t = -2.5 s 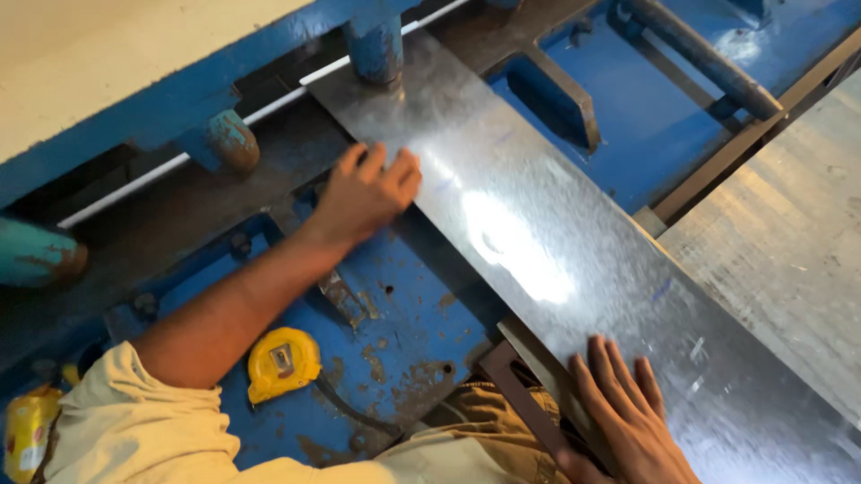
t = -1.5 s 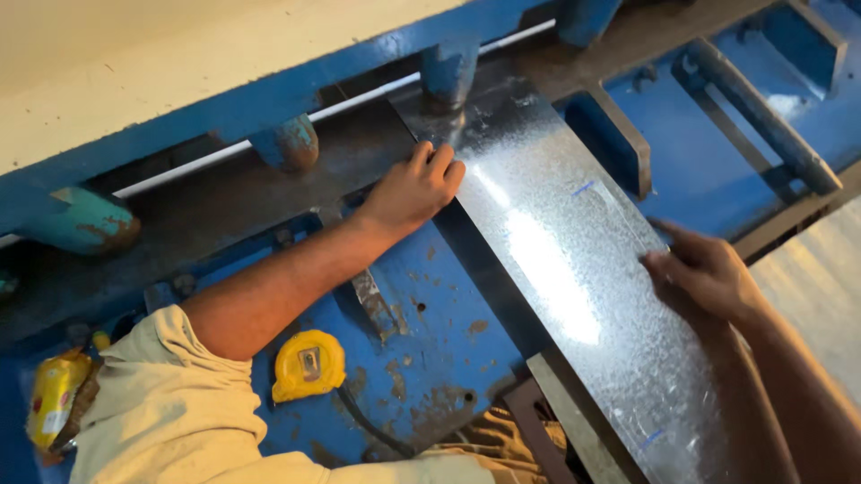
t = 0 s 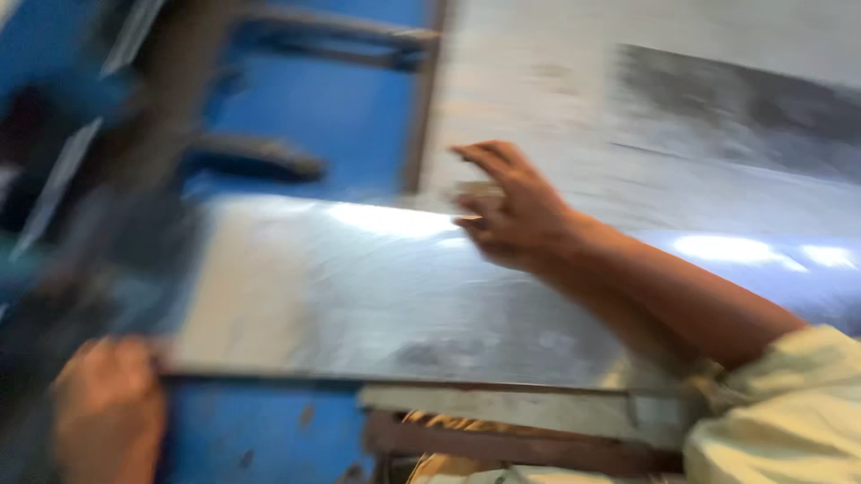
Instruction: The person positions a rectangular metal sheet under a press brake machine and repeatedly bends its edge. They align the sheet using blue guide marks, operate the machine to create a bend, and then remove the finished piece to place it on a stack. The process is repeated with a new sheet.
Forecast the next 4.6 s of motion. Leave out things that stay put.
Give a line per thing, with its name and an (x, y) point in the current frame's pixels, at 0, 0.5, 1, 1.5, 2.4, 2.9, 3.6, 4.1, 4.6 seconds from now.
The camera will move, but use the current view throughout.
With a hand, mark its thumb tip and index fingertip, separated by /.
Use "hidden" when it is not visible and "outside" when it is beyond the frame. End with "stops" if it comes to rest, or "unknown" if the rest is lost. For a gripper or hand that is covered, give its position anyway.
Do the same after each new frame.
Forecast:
long galvanized metal strip with blue marks: (457, 302) (515, 318) (563, 331) (381, 302) (341, 285) (352, 275) (337, 271) stops
right hand: (465, 216)/(457, 167) (485, 227)/(484, 173) (519, 254)/(524, 195) (507, 256)/(496, 205) (356, 201)/(372, 196) (352, 186)/(382, 199) (367, 213)/(341, 177) (365, 218)/(341, 181) (358, 217)/(343, 186)

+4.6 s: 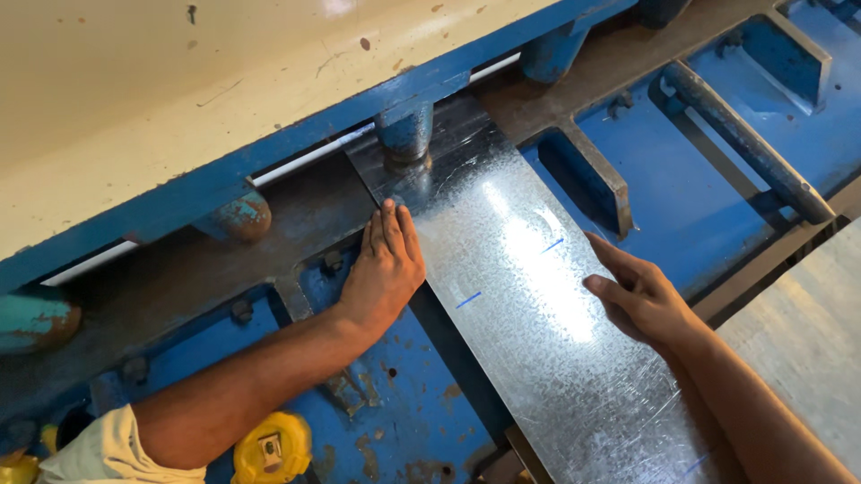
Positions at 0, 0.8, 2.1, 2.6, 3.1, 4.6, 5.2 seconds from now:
left hand: (394, 238)/(395, 206) (395, 241)/(396, 208) (394, 238)/(399, 206) (394, 240)/(395, 208) (389, 238)/(393, 207) (396, 268)/(410, 231) (393, 268)/(410, 233)
right hand: (590, 276)/(588, 236) (589, 280)/(589, 241) (591, 277)/(592, 241) (592, 280)/(593, 242) (589, 279)/(586, 238) (589, 276)/(586, 238) (582, 276)/(598, 259)

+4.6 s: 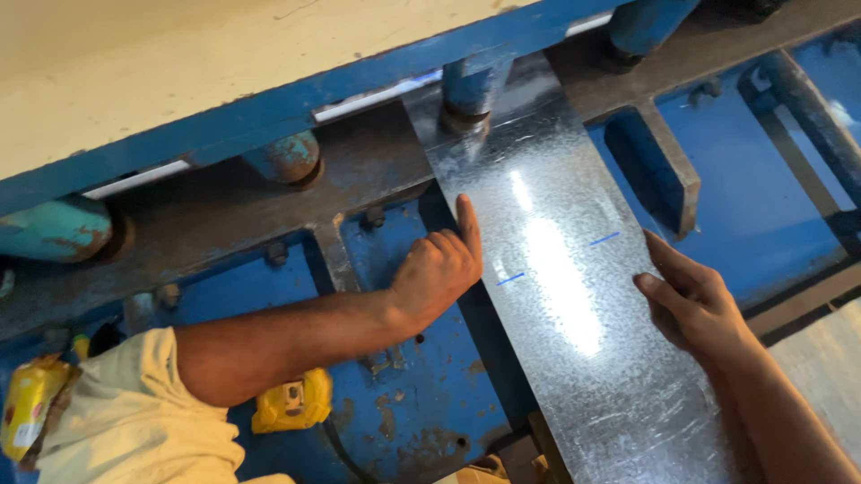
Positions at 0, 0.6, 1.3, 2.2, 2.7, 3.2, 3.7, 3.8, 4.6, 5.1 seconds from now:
left hand: (440, 235)/(461, 197) (436, 234)/(461, 200) (460, 246)/(473, 223) (437, 213)/(439, 173) (430, 209)/(433, 172) (431, 206)/(430, 173) (422, 205)/(425, 176) stops
right hand: (642, 274)/(643, 233) (635, 273)/(651, 258) (609, 160)/(658, 104) (645, 265)/(644, 241) (661, 291)/(644, 277) (658, 292)/(641, 275) (653, 291)/(638, 266) stops

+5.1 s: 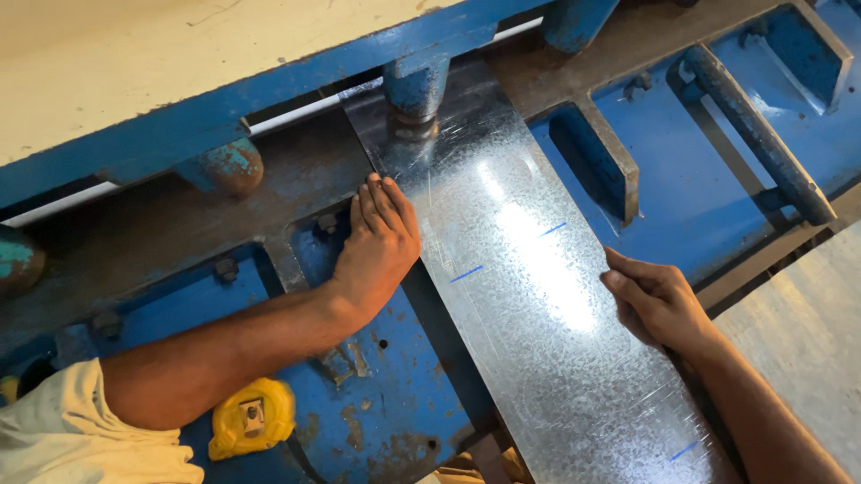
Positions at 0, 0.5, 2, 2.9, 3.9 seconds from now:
long galvanized metal strip with blue marks: (527, 285) (530, 279) (537, 320) (531, 310) (535, 301)
right hand: (614, 273)/(596, 257) (616, 277)/(600, 264) (633, 402)/(662, 345) (627, 381)/(646, 330) (607, 373)/(621, 327)

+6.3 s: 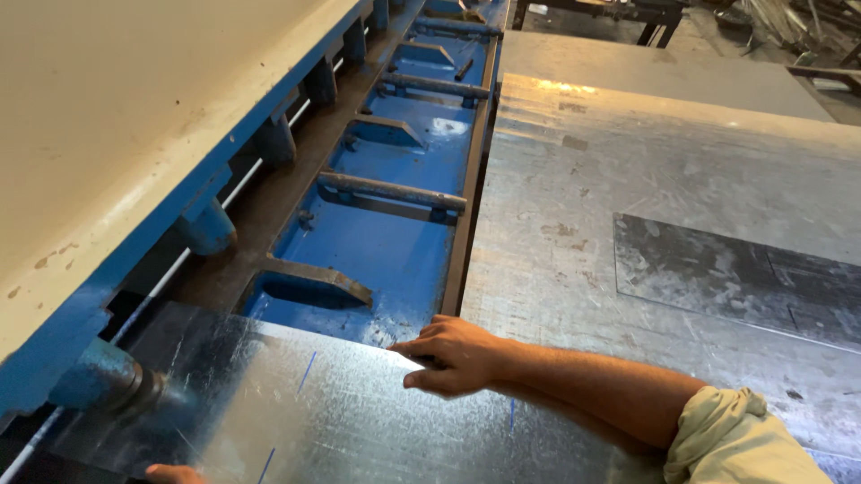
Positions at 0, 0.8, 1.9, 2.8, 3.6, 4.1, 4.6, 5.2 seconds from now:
long galvanized metal strip with blue marks: (417, 423) (363, 434) (340, 419) (384, 435) (394, 426) (353, 424) (362, 417) (327, 417)
left hand: (169, 453)/(151, 449) (181, 469)/(156, 453) (166, 479)/(146, 468) (163, 482)/(141, 473) (184, 455)/(183, 471) (205, 478)/(195, 466) (206, 473)/(201, 461) (202, 473)/(193, 462)
right hand: (405, 382)/(390, 352) (407, 373)/(384, 338) (403, 366)/(388, 348) (395, 362)/(406, 352) (335, 325)/(330, 326) (427, 334)/(410, 285) (509, 378)/(510, 351) (445, 343)/(435, 310)

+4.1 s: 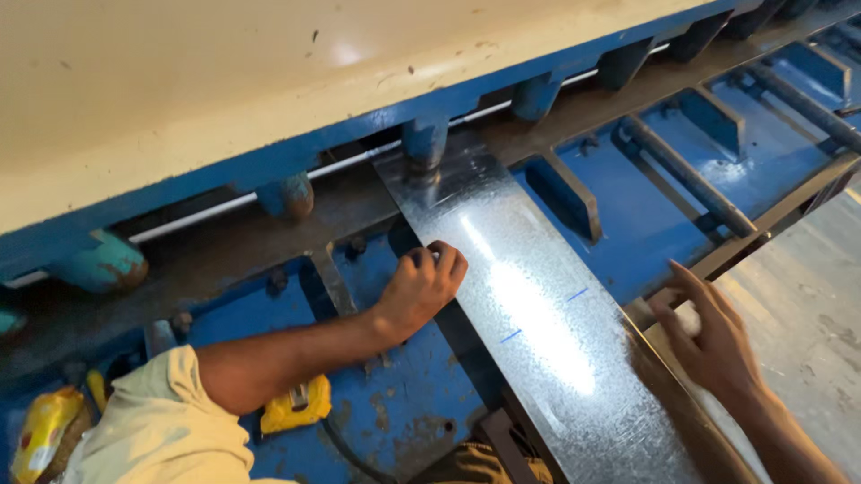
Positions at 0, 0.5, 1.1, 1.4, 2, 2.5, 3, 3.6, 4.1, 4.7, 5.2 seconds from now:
long galvanized metal strip with blue marks: (545, 316) (541, 319) (529, 295) (527, 293) (537, 296) (527, 280) (529, 283) (529, 282) (528, 286) (524, 280) (524, 278)
left hand: (437, 261)/(439, 249) (434, 259)/(437, 250) (434, 257)/(436, 246) (432, 253)/(434, 246) (425, 235)/(423, 223) (414, 224)/(411, 205) (409, 221)/(410, 204) (407, 220)/(410, 204) (409, 221)/(407, 204) (407, 219)/(406, 201) (419, 244)/(421, 218)
right hand: (657, 308)/(673, 261) (677, 407)/(693, 390) (657, 329)/(667, 299) (598, 311)/(600, 295) (574, 269)/(571, 263) (590, 289)/(590, 262) (590, 284)/(586, 258) stops

